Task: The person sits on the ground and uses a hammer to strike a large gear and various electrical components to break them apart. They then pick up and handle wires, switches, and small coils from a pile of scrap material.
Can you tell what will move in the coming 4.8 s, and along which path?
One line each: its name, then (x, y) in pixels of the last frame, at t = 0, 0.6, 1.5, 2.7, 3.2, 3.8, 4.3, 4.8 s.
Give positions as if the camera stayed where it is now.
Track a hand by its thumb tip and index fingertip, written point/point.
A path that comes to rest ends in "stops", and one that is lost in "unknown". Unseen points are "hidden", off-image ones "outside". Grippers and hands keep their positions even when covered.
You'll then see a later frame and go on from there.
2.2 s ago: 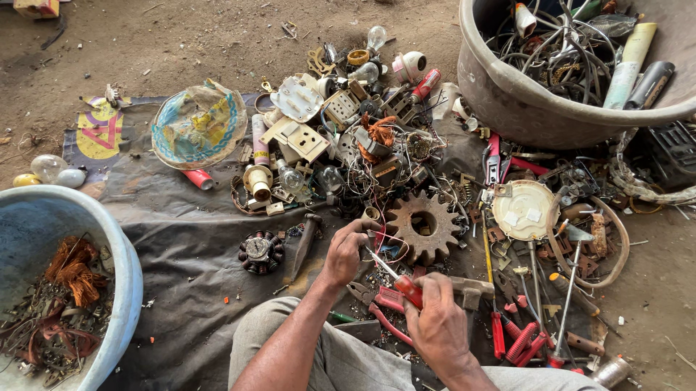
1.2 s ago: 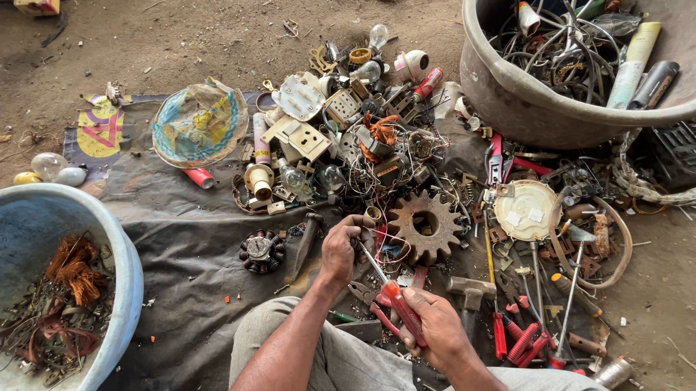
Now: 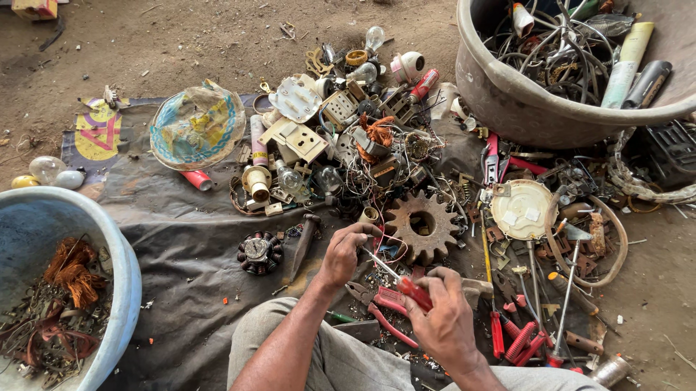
red-handled screwdriver: (403, 283) (391, 305) stops
metal-handled hammer: (473, 299) (473, 299) (473, 299) (473, 299) (462, 309) (456, 299) (412, 228) (406, 223)
small dark electrical part with thin wires: (365, 240) (389, 252) (389, 261) (385, 249) (385, 232) (391, 223) stops
left hand: (360, 236)/(380, 234) (379, 260)/(387, 235) (384, 258)/(387, 258) (369, 233)/(374, 227) (379, 235)/(378, 226) (389, 227)/(383, 221) stops
right hand: (407, 298)/(422, 281) (396, 289)/(404, 253) (389, 272)/(392, 264) (397, 283)/(403, 263) (446, 320)/(474, 308) (453, 286)/(450, 294) (419, 248)/(430, 236) (421, 245)/(426, 228)

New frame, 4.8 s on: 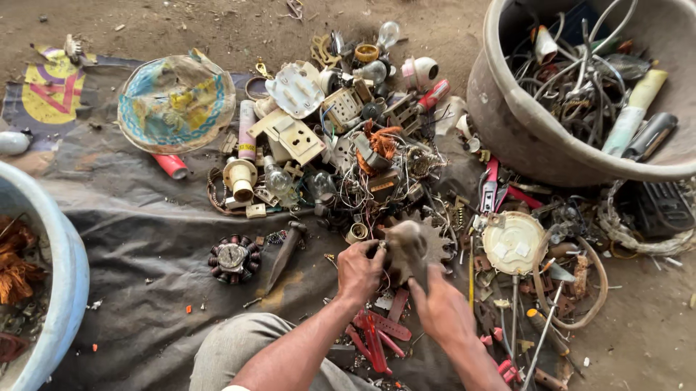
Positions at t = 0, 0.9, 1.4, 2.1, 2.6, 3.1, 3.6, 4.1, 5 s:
metal-handled hammer: (414, 263) (453, 274) (408, 260) (456, 258) (474, 267) (446, 267) (413, 264) (412, 260) (408, 262)
left hand: (383, 250)/(375, 241) (380, 250)/(373, 241) (381, 251)/(373, 241) (384, 251)/(377, 242) (385, 251)/(377, 241) (384, 250)/(377, 242) (379, 244)/(382, 251) stops
right hand: (420, 281)/(427, 262) (421, 272)/(432, 274) (418, 284)/(427, 263) (440, 282)/(458, 263) (448, 282)/(469, 258) (426, 275)/(442, 264) (413, 281)/(428, 263) (414, 288)/(427, 273) (411, 287)/(429, 269)

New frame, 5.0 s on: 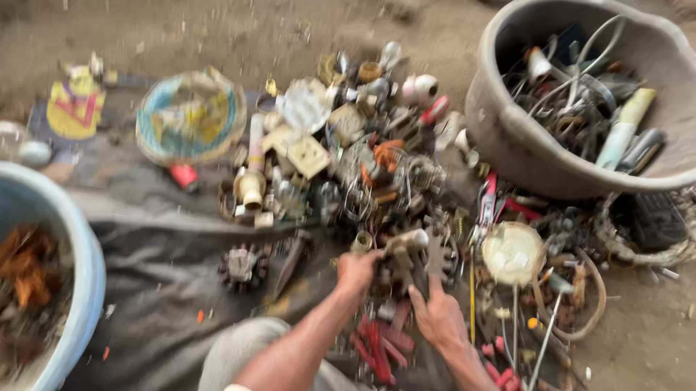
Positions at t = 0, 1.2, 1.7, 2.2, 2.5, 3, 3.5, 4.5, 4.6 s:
metal-handled hammer: (412, 265) (488, 287) (473, 290) (424, 270) (476, 272) (461, 284) (425, 276) (435, 271) (467, 275)
small dark electrical part with thin wires: (381, 255) (400, 252) (397, 254) stops
left hand: (380, 250)/(384, 256) (397, 260)/(393, 247) (392, 263)/(392, 252) (393, 264)/(391, 250) (396, 258)/(395, 253) (392, 257)/(389, 253) (393, 252)/(390, 254) (389, 259)/(385, 256) (389, 259)/(386, 254)
right hand: (415, 290)/(433, 274) (454, 293)/(471, 277) (440, 288)/(454, 274) (428, 292)/(441, 277) (452, 294)/(463, 278) (441, 294)/(456, 281) (426, 293)/(445, 278) (429, 291)/(445, 269) (447, 296)/(464, 276)

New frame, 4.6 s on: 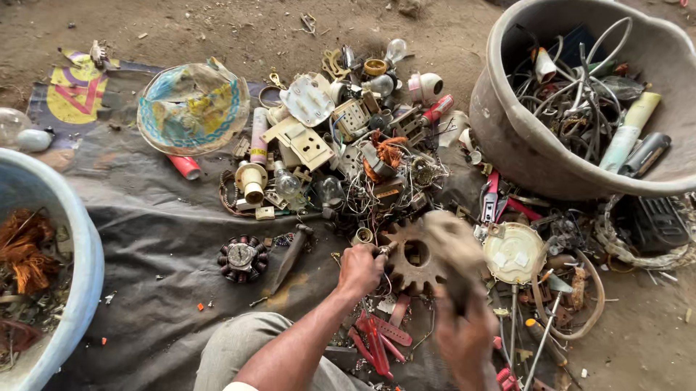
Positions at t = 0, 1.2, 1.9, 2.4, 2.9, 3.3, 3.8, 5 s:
metal-handled hammer: (456, 268) (415, 266) (440, 301) (402, 285) stops
small dark electrical part with thin wires: (386, 250) (383, 255) (395, 245) (410, 277) (403, 297) (398, 301) (402, 287) (383, 262)
left hand: (382, 257)/(379, 252) (383, 256)/(380, 256) (394, 252)/(388, 242) (405, 283)/(412, 266) (413, 281)/(402, 291) (414, 279)/(398, 291) (409, 266)/(395, 281) (387, 241)/(389, 257)
right hand: (439, 291)/(455, 272) (415, 284)/(430, 268) (428, 306)/(435, 313) (410, 288)/(411, 282) (396, 305)/(400, 313) (410, 301)/(406, 326) (402, 299)/(408, 289) (397, 319)/(405, 294)

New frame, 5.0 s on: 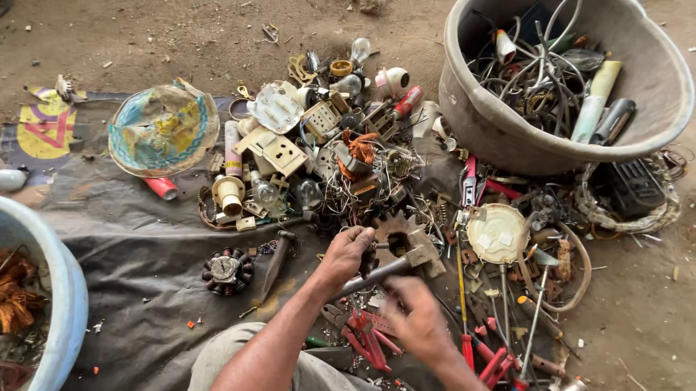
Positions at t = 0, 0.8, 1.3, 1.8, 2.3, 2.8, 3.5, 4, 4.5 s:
small dark electrical part with thin wires: (369, 250) (386, 272) (379, 303) (390, 310) hidden hidden hidden hidden hidden
tangled bunch of grey and white wires: (381, 175) (381, 175) (381, 175) (381, 175) (381, 175) (381, 175) (381, 175) (390, 178) (419, 171)
left hand: (370, 230)/(374, 245) (377, 271)/(383, 260) (48, 287)/(38, 287) (281, 287)/(268, 268) (350, 251)/(346, 246) (350, 243)/(347, 241) (351, 246)/(351, 243) stops
right hand: (386, 304)/(391, 279) (398, 280)/(396, 270) (386, 314)/(388, 306) (386, 315)/(387, 300) (373, 354)/(365, 341) (444, 241)/(441, 216) (403, 212)/(402, 185) (394, 182)/(395, 166) (454, 129)/(459, 120)

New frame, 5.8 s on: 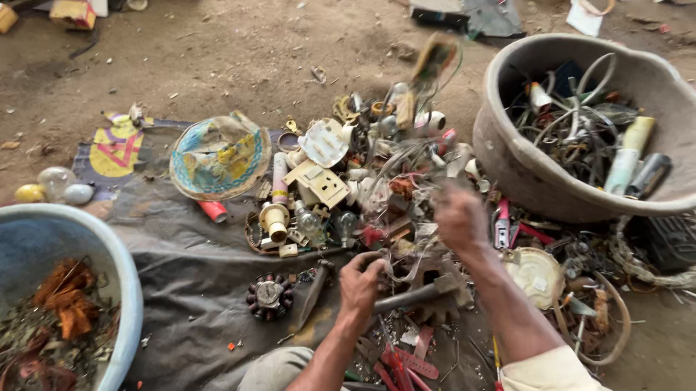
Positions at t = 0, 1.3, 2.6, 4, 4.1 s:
tangled bunch of grey and white wires: (411, 185) (352, 212) (322, 206) (341, 207) (335, 209)
green and brown circuit board: (434, 62) (394, 135) stops
left hand: (381, 262)/(383, 255) (300, 241)/(321, 237) (272, 241)/(294, 236) (282, 246)/(308, 246) (275, 245)/(302, 244)
right hand: (442, 186)/(443, 189) (448, 239)/(453, 212) (502, 180)/(491, 182) (362, 250)/(374, 220) (348, 241)/(344, 247)

